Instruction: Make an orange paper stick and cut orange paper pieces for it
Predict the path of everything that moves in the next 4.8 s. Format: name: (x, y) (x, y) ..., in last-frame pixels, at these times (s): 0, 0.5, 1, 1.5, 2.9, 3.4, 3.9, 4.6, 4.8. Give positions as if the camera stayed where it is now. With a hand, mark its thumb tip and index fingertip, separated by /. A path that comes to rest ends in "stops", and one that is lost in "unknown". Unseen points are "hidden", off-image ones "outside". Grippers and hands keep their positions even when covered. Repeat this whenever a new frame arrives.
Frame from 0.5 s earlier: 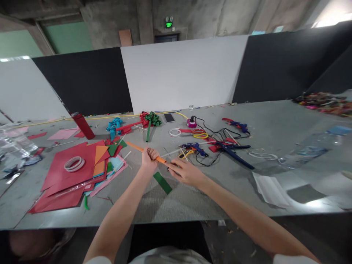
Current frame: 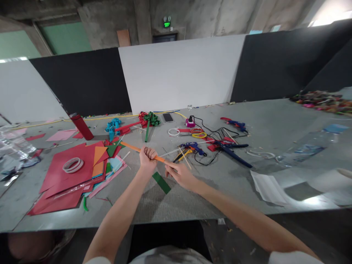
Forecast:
orange paper tube: (147, 154) (141, 150) (169, 157) (175, 159) (178, 161) (162, 157) (151, 158) (147, 155) (147, 156)
left hand: (146, 145)/(144, 155) (140, 141)/(139, 152) (176, 164)/(162, 167) (180, 168)/(168, 172) (180, 158)/(176, 169) (164, 148)/(164, 155) (149, 150)/(148, 153) (142, 149)/(144, 152) (138, 145)/(142, 152)
right hand: (166, 166)/(159, 166) (162, 174)/(155, 165) (182, 148)/(181, 143) (188, 145)/(186, 149) (191, 144)/(196, 136) (187, 150)/(186, 142) (165, 179)/(157, 173) (166, 174)/(156, 169) (164, 173)/(154, 166)

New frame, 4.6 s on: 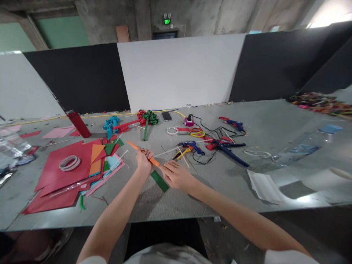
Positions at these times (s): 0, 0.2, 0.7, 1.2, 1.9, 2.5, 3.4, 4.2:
orange paper tube: (145, 154) (145, 155) (146, 155) (144, 148) (167, 152) (165, 153) stops
left hand: (140, 147)/(142, 151) (136, 144)/(140, 150) (137, 143)/(141, 150) (147, 137)/(145, 145) (159, 163)/(153, 169) (155, 163)/(152, 166) (158, 165)/(153, 170) (157, 164)/(154, 166)
right hand: (164, 173)/(154, 167) (162, 172)/(152, 165) (156, 176)/(149, 172) (156, 179)/(150, 171) (177, 149)/(182, 143) (182, 146)/(178, 149) (186, 143)/(180, 148) (183, 140)/(180, 144)

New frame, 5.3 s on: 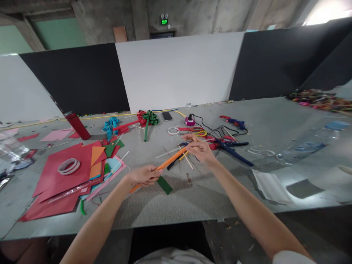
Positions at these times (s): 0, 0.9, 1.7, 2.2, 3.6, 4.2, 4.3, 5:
orange paper tube: (160, 168) (143, 159) (144, 161) (142, 159) (168, 166) (169, 168) (169, 168) (178, 153)
left hand: (164, 170)/(153, 177) (139, 149)/(138, 155) unknown
right hand: (187, 147)/(185, 150) (160, 182)/(152, 176) (166, 175)/(157, 174) (164, 174)/(153, 167) (182, 144)/(179, 147) (183, 144)/(183, 148) (183, 144)/(181, 146) (198, 133)/(197, 136)

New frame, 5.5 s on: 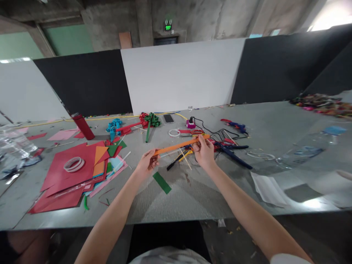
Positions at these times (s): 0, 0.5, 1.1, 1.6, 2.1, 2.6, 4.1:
orange paper tube: (179, 146) (176, 146) (176, 148) (168, 183) (166, 181) (165, 178) (162, 176)
left hand: (156, 149)/(160, 150) (149, 147)/(149, 142) (140, 146)/(161, 148) (174, 164)/(179, 170) (175, 164)/(176, 170) (173, 159)/(175, 166) (172, 161)/(169, 168)
right hand: (199, 135)/(198, 139) (199, 141)/(196, 145) (200, 138)/(199, 143) (178, 150)/(176, 152) (178, 150)/(175, 151) (177, 151)/(174, 152) (175, 152)/(169, 148)

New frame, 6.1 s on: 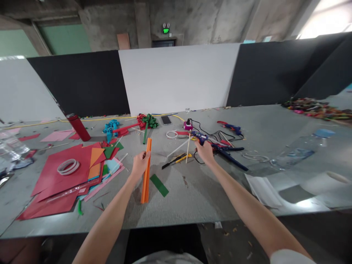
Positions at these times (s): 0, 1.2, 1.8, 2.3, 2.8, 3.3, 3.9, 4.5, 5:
orange paper tube: (147, 171) (147, 171) (162, 163) (155, 164) (149, 163) (149, 165) stops
blue hot glue gun: (200, 138) (196, 140) (196, 145) (197, 144) (187, 140) (172, 158) (163, 171) stops
thin wooden stick: (188, 148) (187, 154) (187, 146) (156, 161) stops
left hand: (149, 152)/(146, 161) (150, 152)/(147, 161) (171, 150)/(169, 156) (161, 148)/(161, 155) (152, 146)/(150, 154) (149, 146)/(145, 155) (148, 148)/(146, 157) stops
right hand: (195, 141)/(196, 144) (187, 144)/(194, 149) (191, 141)/(194, 145) (194, 143)/(195, 142) (184, 147)/(187, 145) (178, 161)/(176, 158) (166, 182)/(168, 170) (167, 175)/(165, 170) (168, 174)/(165, 169)

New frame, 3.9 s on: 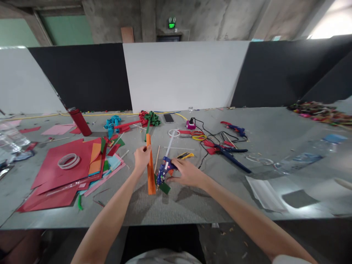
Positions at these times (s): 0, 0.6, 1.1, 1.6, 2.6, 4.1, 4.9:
orange paper tube: (150, 164) (150, 165) (151, 165) (152, 167) (157, 170) (160, 175) (161, 176)
blue hot glue gun: (164, 169) (163, 171) (164, 170) (166, 165) (172, 155) (181, 145) (187, 140)
left hand: (150, 146)/(147, 155) (150, 146)/(146, 155) (150, 147)/(147, 155) (152, 147)/(149, 156) (158, 149)/(155, 158) (164, 152)/(160, 161) (168, 154)/(164, 163)
right hand: (168, 180)/(170, 169) (168, 174)/(167, 168) (170, 173)/(167, 168) (173, 167)/(169, 162) (179, 157)/(176, 154) (187, 149)/(185, 147) (193, 146)/(192, 142)

